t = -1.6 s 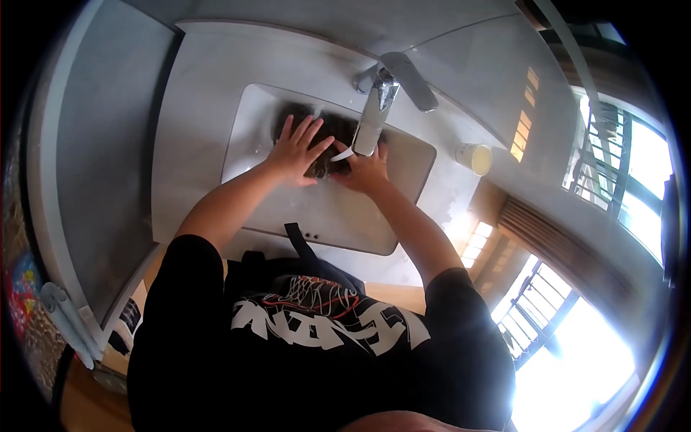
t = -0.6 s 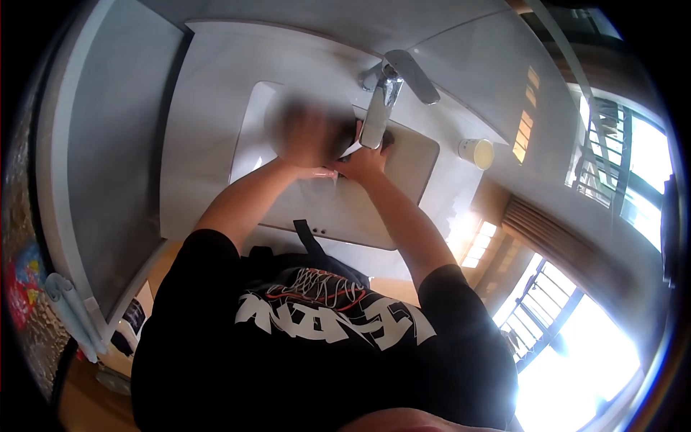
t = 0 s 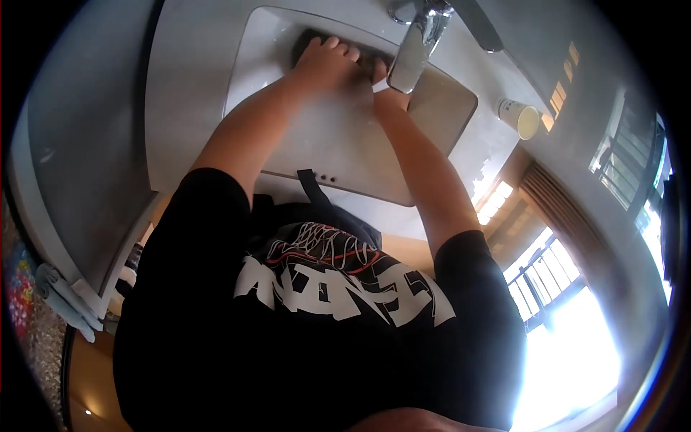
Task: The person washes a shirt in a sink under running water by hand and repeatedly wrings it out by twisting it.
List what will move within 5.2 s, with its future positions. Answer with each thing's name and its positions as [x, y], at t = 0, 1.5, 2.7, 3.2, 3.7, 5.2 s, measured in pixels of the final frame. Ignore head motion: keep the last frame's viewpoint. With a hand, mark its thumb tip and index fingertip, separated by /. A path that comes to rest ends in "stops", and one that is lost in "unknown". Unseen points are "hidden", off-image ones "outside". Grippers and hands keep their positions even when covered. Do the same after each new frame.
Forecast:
olive brown shirt: [350, 60] [351, 65] [355, 86] [352, 96] [356, 80] [358, 107]
left hand: [349, 77]/[355, 59] [337, 90]/[357, 55] [359, 64]/[320, 45] [321, 130]/[332, 112] [347, 103]/[352, 78] [298, 87]/[303, 74]
right hand: [371, 77]/[379, 64] [359, 93]/[364, 62] [386, 74]/[390, 81] [364, 127]/[373, 104] [356, 96]/[367, 74] [426, 127]/[429, 127]

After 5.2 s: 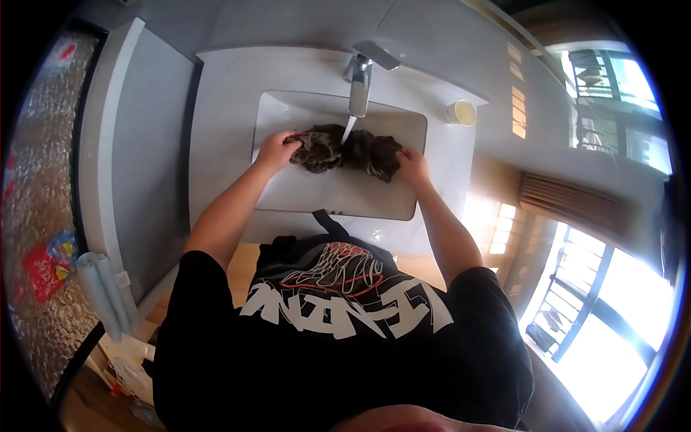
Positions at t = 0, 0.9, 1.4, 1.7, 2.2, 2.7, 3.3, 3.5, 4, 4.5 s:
olive brown shirt: [343, 151] [343, 174] [356, 171] [334, 159] [333, 149] [337, 160] [338, 161] [338, 172] stops
left hand: [299, 144]/[301, 136] [339, 189]/[346, 168] [344, 187]/[342, 166] [322, 179]/[326, 144] [326, 157]/[332, 130] [326, 187]/[332, 153] [329, 176]/[331, 158] [325, 184]/[324, 168] stops
right hand: [396, 153]/[399, 153] [393, 195]/[393, 191] [419, 170]/[417, 166] [344, 183]/[358, 146] [337, 163]/[346, 128] [344, 195]/[352, 155] [336, 159]/[344, 147] [336, 145]/[342, 139] [335, 148]/[335, 134] [340, 146]/[339, 138]

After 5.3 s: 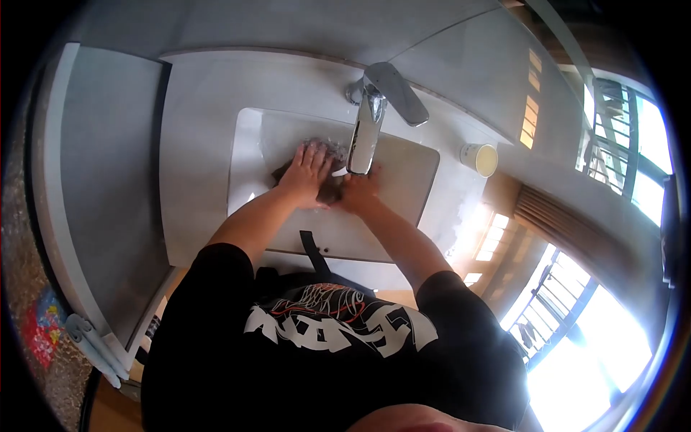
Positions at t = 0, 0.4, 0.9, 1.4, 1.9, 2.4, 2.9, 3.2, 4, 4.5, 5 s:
olive brown shirt: [328, 180] [332, 176] [334, 177] [333, 170] [325, 169] [325, 152] [327, 170] [328, 163] [328, 173] [334, 162] [329, 173]
left hand: [326, 206]/[330, 157] [313, 199]/[320, 157] [291, 198]/[296, 162] [324, 167]/[302, 158] [304, 209]/[307, 160] [308, 176]/[312, 150] [298, 197]/[316, 160] [313, 195]/[332, 153] [302, 215]/[313, 179] [324, 171]/[329, 152] [307, 214]/[315, 174]
right hand: [333, 208]/[347, 168] [344, 201]/[369, 155] [373, 167]/[414, 124] [348, 168]/[361, 165] [341, 206]/[343, 183] [338, 162]/[344, 145] [350, 203]/[366, 169] [335, 186]/[343, 147] [351, 211]/[342, 188] [343, 181]/[345, 145] [352, 211]/[348, 187]

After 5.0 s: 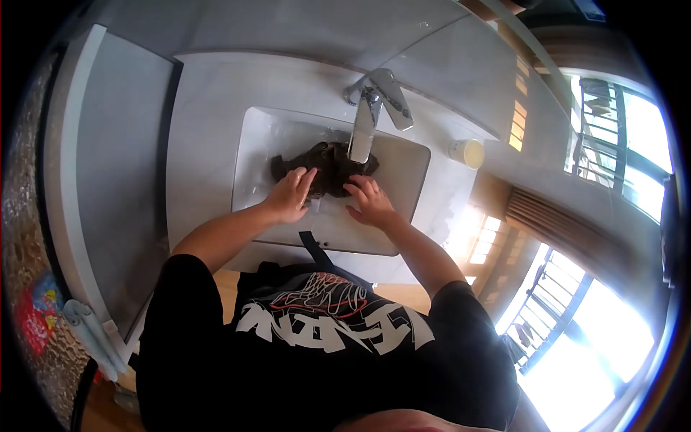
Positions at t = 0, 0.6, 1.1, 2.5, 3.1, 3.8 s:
olive brown shirt: [328, 170] [328, 154] [329, 167] [350, 185] [393, 299] [382, 301]
left hand: [307, 209]/[316, 170] [316, 178]/[331, 152] [315, 203]/[317, 157] [321, 204]/[315, 176] [417, 265]/[431, 254] [370, 361]/[403, 352]
right hand: [350, 206]/[346, 183] [328, 167]/[331, 146] [346, 201]/[357, 162] [412, 191]/[404, 180] [459, 292]/[449, 262] [470, 267]/[464, 246]

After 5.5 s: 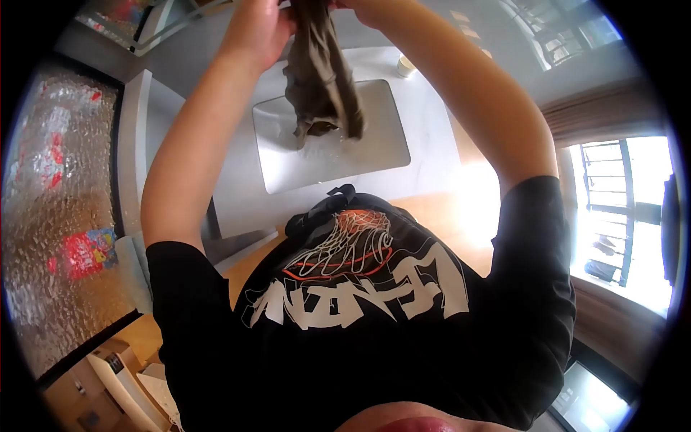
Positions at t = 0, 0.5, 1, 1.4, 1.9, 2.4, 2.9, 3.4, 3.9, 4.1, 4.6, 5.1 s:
olive brown shirt: [321, 76] [342, 49] [363, 27] [354, 68] [310, 81] [323, 76] [313, 45] [337, 43] [322, 84] [311, 86] [303, 104] [320, 76]

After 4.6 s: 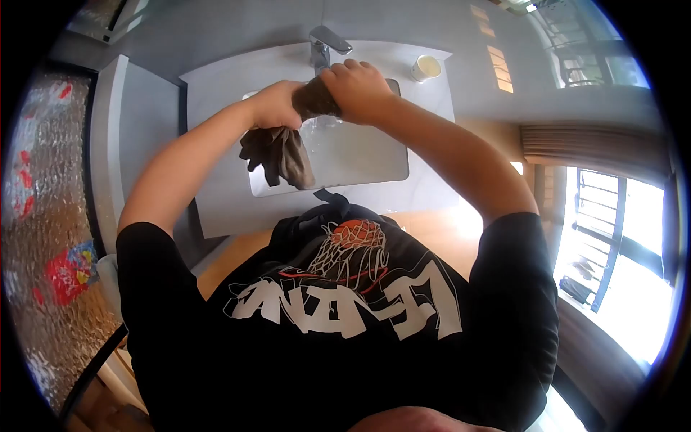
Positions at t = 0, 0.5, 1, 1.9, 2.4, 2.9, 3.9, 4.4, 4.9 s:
olive brown shirt: [302, 112] [327, 86] [328, 87] [324, 128] [385, 139] [346, 144] [363, 78] [326, 64] [322, 111]
left hand: [296, 122]/[310, 107] [317, 115]/[316, 88] [326, 126]/[305, 94] [346, 97]/[347, 120] [382, 96]/[388, 100] [335, 121]/[333, 105] [153, 32]/outside [123, 58]/[119, 52] [259, 21]/[278, 17]
right hand: [341, 102]/[333, 82] [347, 102]/[384, 49] [315, 101]/[323, 56] [384, 117]/[387, 104] [390, 168]/[366, 156] [359, 105]/[344, 142] [536, 55]/[519, 49] [534, 31]/[518, 36] [397, 7]/[365, 14]

